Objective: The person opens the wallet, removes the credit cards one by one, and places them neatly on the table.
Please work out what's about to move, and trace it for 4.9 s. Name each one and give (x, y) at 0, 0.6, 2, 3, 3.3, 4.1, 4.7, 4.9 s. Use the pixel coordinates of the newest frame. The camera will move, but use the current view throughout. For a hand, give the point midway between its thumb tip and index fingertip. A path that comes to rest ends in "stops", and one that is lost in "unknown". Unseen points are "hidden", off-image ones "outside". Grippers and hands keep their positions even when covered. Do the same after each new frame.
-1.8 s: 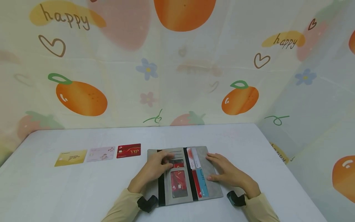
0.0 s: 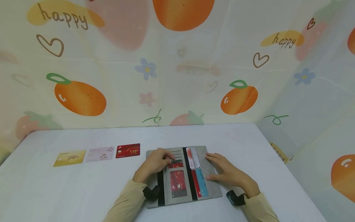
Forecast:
black VIP card: (177, 161) (175, 159) (174, 158) (172, 154) (172, 153) (171, 151) (170, 152) (167, 153)
left hand: (170, 160) (169, 155) (168, 152) (164, 147) (163, 145) (169, 144) (163, 146) (160, 147)

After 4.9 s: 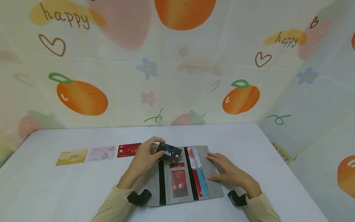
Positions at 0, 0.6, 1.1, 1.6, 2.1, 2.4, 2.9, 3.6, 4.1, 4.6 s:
black VIP card: (169, 152) (159, 155) (149, 155) (142, 152) (132, 151) (129, 155) (128, 163) stops
left hand: (162, 147) (153, 150) (142, 150) (135, 148) (124, 148) (122, 151) (122, 158) stops

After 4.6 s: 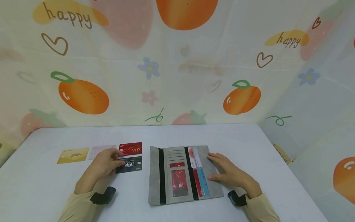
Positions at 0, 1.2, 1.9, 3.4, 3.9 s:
left hand: (121, 160) (133, 156) (143, 155) (167, 158) (173, 159)

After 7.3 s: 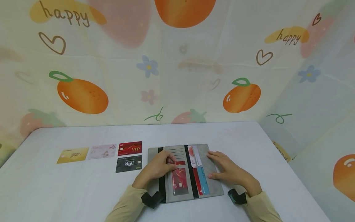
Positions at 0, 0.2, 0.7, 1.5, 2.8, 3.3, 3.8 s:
red VIP card: (179, 176) (179, 176) (179, 175) (178, 172) (178, 166) (177, 164) (175, 156)
left hand: (174, 165) (174, 164) (172, 163) (172, 160) (170, 156) (169, 154) (166, 148)

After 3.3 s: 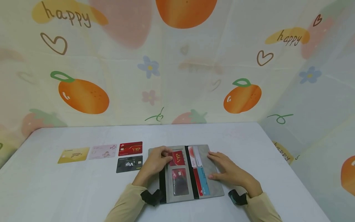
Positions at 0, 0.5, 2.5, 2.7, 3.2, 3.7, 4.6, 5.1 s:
red VIP card: (177, 164) (175, 156) (169, 153) (169, 153) (163, 151) (152, 153) (131, 155) (120, 155)
left hand: (170, 154) (167, 148) (162, 146) (162, 145) (154, 146) (144, 149) (121, 151) (112, 150)

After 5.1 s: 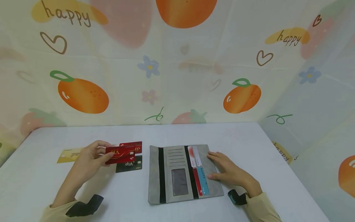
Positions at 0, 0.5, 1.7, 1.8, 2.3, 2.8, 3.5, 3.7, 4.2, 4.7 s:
red VIP card: (120, 155) (107, 155) (99, 165) stops
left hand: (111, 150) (99, 151) (89, 160) (90, 159) (90, 161) (89, 159) (89, 162) (89, 162) (88, 159) (93, 156)

